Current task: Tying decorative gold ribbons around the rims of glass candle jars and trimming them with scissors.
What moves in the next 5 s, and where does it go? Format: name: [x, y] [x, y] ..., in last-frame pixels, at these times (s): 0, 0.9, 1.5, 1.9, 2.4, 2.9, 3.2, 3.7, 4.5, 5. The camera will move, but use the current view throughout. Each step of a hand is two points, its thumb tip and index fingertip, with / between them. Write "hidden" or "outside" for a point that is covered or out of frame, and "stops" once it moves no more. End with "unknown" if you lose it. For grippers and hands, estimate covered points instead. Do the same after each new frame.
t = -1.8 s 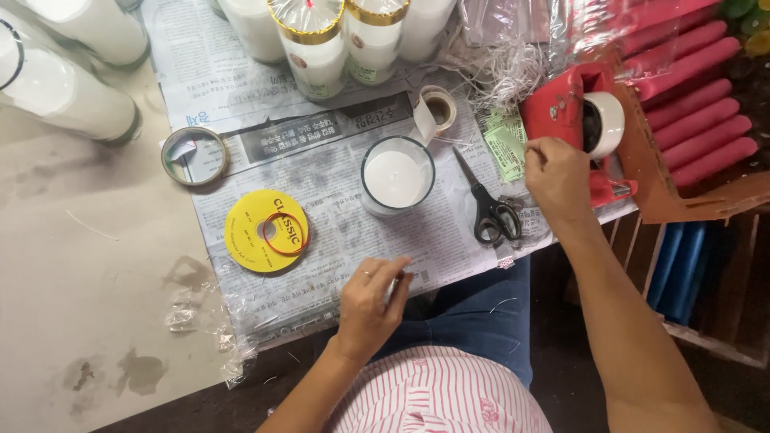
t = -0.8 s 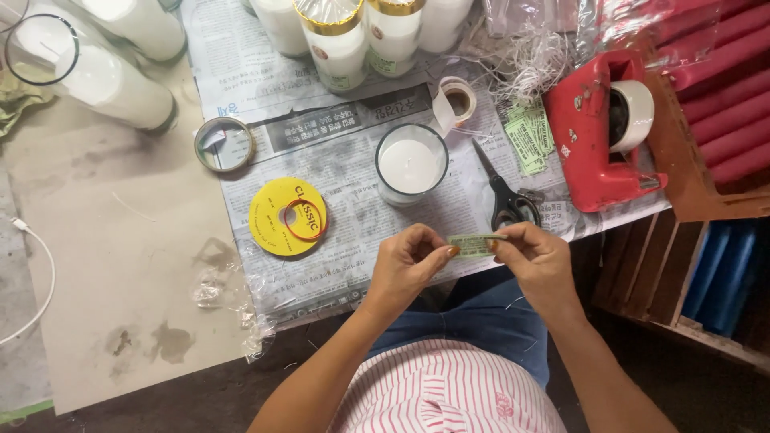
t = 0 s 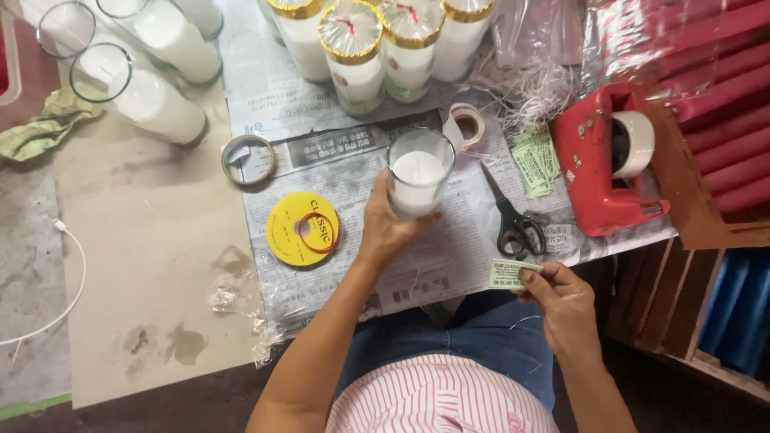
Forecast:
glass jar with white candle: [417, 174] [464, 219] [451, 226] [438, 228] [435, 224] [445, 222] [457, 228] [455, 233] [440, 234] [426, 235]
green paper label: [515, 275] [469, 257] [454, 256] [444, 267] [441, 260] [453, 257] [462, 263] [454, 266] [454, 267] [450, 261]
left hand: [438, 212]/[405, 168] [470, 265]/[450, 203] [462, 262]/[444, 212] [454, 272]/[437, 219] [452, 265]/[429, 210] [458, 263]/[437, 211] [472, 271]/[448, 214] [467, 277]/[443, 215] [441, 267]/[447, 226] [437, 268]/[436, 221]
right hand: [526, 274]/[527, 273] [485, 258]/[489, 261] [530, 252]/[536, 242] [657, 203]/[650, 193] [661, 231]/[658, 228] [572, 263]/[567, 261] [506, 268]/[513, 283] [476, 262]/[500, 266] [659, 203]/[650, 202] [664, 226]/[662, 222]

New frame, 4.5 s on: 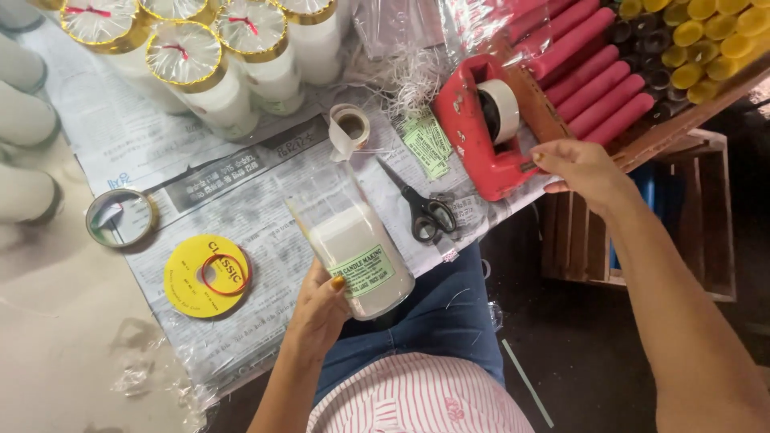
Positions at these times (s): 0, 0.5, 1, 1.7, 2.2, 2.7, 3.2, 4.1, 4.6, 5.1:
glass jar with white candle: [345, 241] [334, 244] [348, 232] [327, 243] [318, 246] [304, 240] [330, 208] [342, 209] stops
green paper label: [362, 272] [358, 266] [385, 248] [388, 237] [375, 238] [358, 233] hidden hidden hidden hidden
left hand: [344, 278]/[349, 231] [344, 279]/[336, 229] [379, 271]/[355, 222] [380, 278]/[294, 226] [385, 288]/[292, 221] [355, 256]/[293, 207] [348, 247]/[308, 184] [324, 131]/[316, 115] [330, 124]/[315, 99] [340, 122]/[324, 94]
right hand: [535, 157]/[530, 156] [543, 177]/[541, 173] [483, 238]/[480, 238] [390, 256]/[390, 271] [375, 255]/[380, 271] [354, 255]/[362, 272] [404, 239]/[407, 236] [348, 127]/[343, 125] [341, 120]/[339, 115] [353, 115]/[347, 106]

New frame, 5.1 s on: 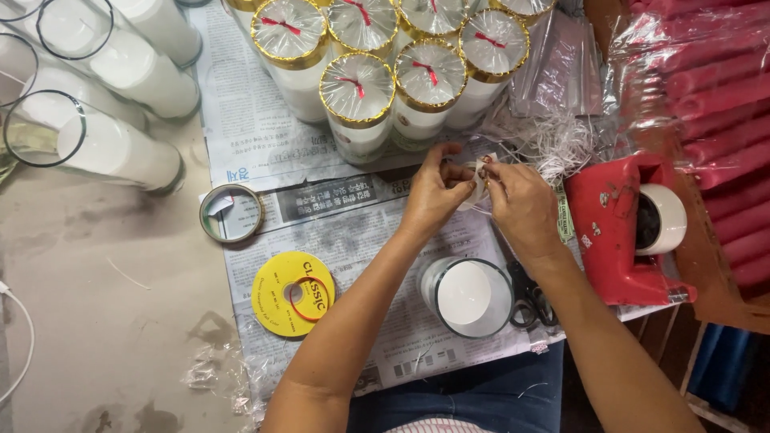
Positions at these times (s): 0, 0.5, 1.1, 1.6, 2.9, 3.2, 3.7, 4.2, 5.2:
glass jar with white candle: [467, 295] [467, 295] [467, 295] [467, 295] [458, 286] [468, 307] [466, 319] [461, 324] [475, 288]
green paper label: hidden hidden hidden hidden [461, 322] [469, 347] [469, 360] [463, 370] hidden
small round sticker: hidden hidden [515, 168] [509, 196] [530, 341] [490, 320] [484, 322] [475, 325] hidden
left hand: [473, 184]/[464, 150] [481, 184]/[483, 144] [457, 174]/[458, 137] [485, 219]/[511, 192] [449, 260]/[467, 228] [456, 280]/[475, 256] [458, 298]/[472, 267] [455, 317]/[470, 265] [244, 248]/[235, 226]
right hand: [490, 181]/[488, 171] [491, 182]/[489, 175] [523, 169]/[516, 167] [531, 211]/[517, 203] [548, 351]/[545, 337] [503, 325]/[499, 320] [493, 325]/[492, 323] [480, 328]/[504, 301] [459, 323]/[505, 261]

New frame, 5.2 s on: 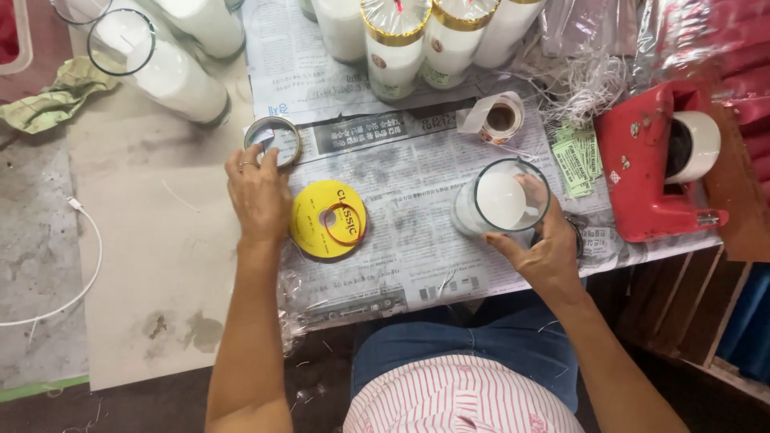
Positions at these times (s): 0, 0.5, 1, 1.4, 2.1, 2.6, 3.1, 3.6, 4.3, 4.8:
roll of gold tape: [273, 143] [416, 222] [481, 291] [481, 302] [498, 302] [493, 282] [483, 283] [485, 299] [490, 300] [451, 247]
left hand: [283, 178]/[276, 155] [397, 247]/[405, 232] [448, 303]/[459, 299] [463, 308]/[473, 301] [483, 311]/[488, 304] [497, 310]/[497, 301] [497, 309]/[494, 301] [500, 317]/[496, 302] [511, 321]/[506, 306] [472, 278]/[460, 282]
right hand: [485, 237]/[532, 175] [502, 243]/[533, 176] [518, 277]/[497, 264] [506, 300]/[492, 293] [516, 278]/[505, 288] [525, 285]/[522, 281] [521, 284]/[518, 287] [524, 299]/[518, 284] [517, 298]/[511, 292] [534, 247]/[532, 247]

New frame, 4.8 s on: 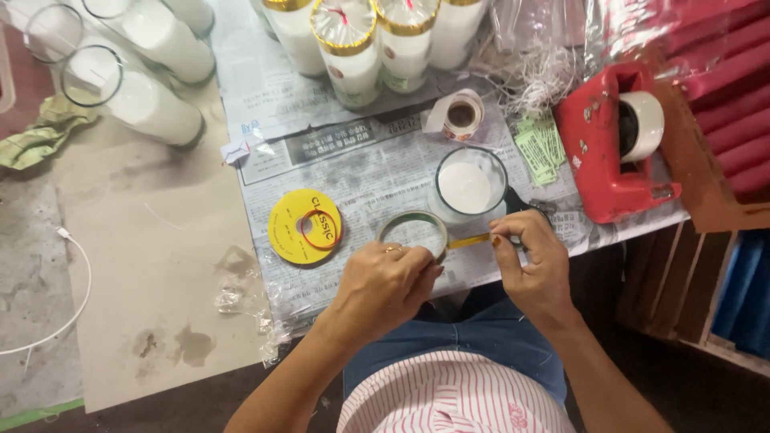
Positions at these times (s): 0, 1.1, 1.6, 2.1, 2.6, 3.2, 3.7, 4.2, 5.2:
glass jar with white candle: [468, 185] [468, 185] [468, 185] [468, 185] [468, 185] [468, 185] [464, 188] [465, 198] [464, 202]
roll of gold tape: [413, 239] [371, 190] [373, 188] [375, 182] [379, 185] [377, 186] [376, 167] [390, 169] [366, 173]
left hand: [435, 268]/[426, 273] [403, 215]/[383, 224] [406, 212]/[385, 221] [406, 210]/[388, 214] [411, 214]/[394, 215] [409, 214]/[391, 215] [406, 194]/[387, 197] [426, 201]/[403, 202] [395, 206]/[374, 205]
right hand: [496, 233]/[493, 233] [535, 221]/[534, 223] [539, 217]/[536, 220] [533, 188]/[532, 189] [515, 170]/[512, 171] [493, 231]/[510, 162] [441, 223]/[486, 151] [459, 238]/[472, 155] [431, 232]/[490, 174]

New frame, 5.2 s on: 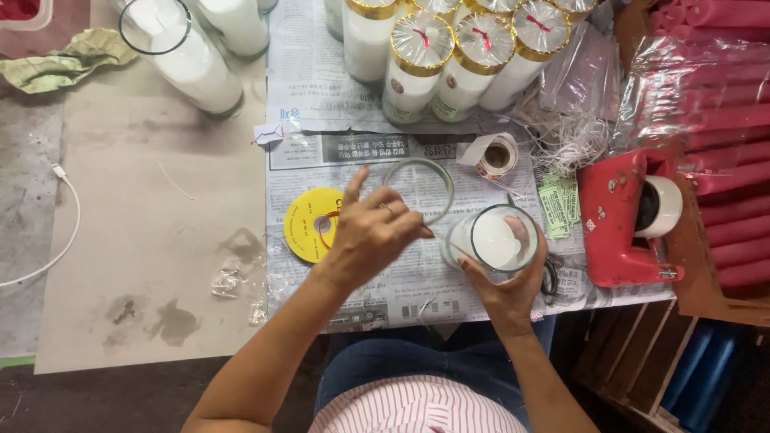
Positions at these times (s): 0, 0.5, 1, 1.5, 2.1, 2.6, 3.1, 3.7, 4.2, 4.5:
glass jar with white candle: [493, 239] [490, 249] [492, 249] [502, 255] [500, 250] [490, 256] [494, 254] [495, 245] [490, 255] [492, 256]
green paper label: hidden hidden hidden hidden hidden hidden hidden [455, 242] [456, 261] [448, 268]
roll of gold tape: [416, 191] [450, 189] [434, 211] [436, 232] [417, 220] [441, 189] [446, 200] [428, 230] [418, 173] [457, 178]
left hand: [437, 229]/[416, 224] [467, 227]/[448, 217] [465, 243]/[441, 243] [473, 258]/[453, 264] [443, 253]/[420, 251] [461, 227]/[439, 220] [467, 240]/[442, 234] [465, 258]/[445, 261] [435, 214]/[416, 207] [468, 217]/[452, 205]
right hand: [457, 261]/[529, 220] [469, 280]/[522, 212] [475, 293]/[544, 220] [458, 279]/[543, 235] [451, 269]/[523, 222] [474, 289]/[512, 216] [482, 291]/[525, 225] [453, 269]/[530, 228] [470, 285]/[518, 225] [482, 297]/[500, 213]

